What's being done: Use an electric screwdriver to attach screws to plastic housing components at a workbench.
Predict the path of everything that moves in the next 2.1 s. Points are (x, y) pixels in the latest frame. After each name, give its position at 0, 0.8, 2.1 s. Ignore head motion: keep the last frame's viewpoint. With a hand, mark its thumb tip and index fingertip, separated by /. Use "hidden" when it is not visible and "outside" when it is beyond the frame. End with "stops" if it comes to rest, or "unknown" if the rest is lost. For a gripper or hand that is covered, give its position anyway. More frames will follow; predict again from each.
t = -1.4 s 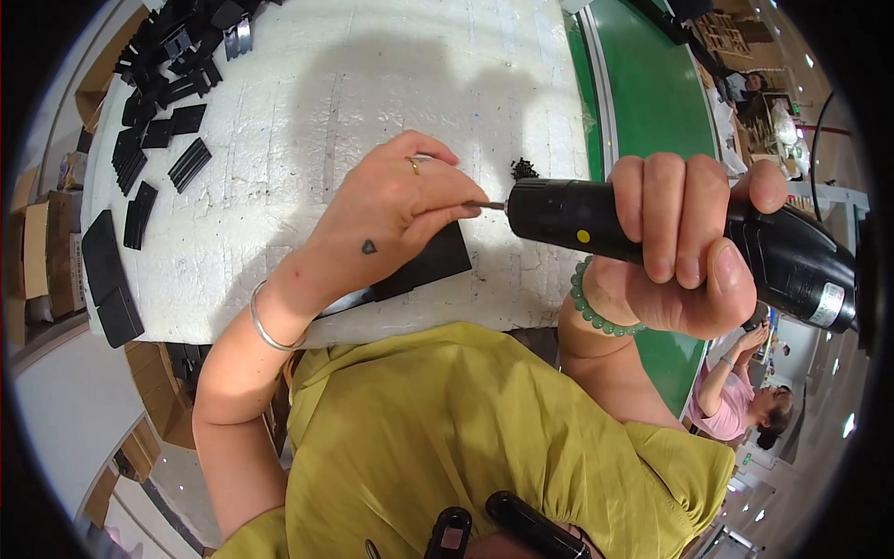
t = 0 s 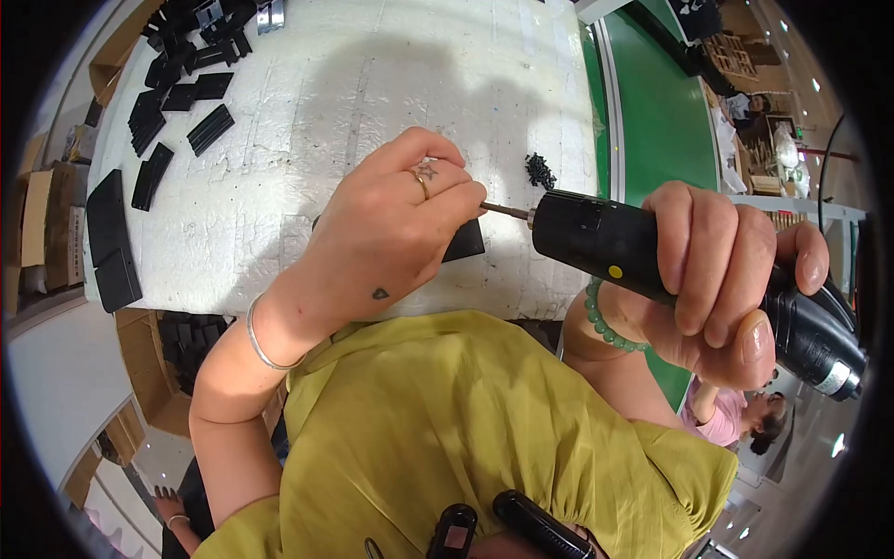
black electric screwdriver: (677, 268) (580, 274) (491, 305)
black plastic housing: (426, 228) (426, 228) (402, 237)
left hand: (452, 210)/(460, 207) (411, 230)/(433, 197) (400, 228)/(376, 205)
right hand: (739, 351)/(810, 283) (610, 368)/(702, 265) (456, 323)/(480, 252)

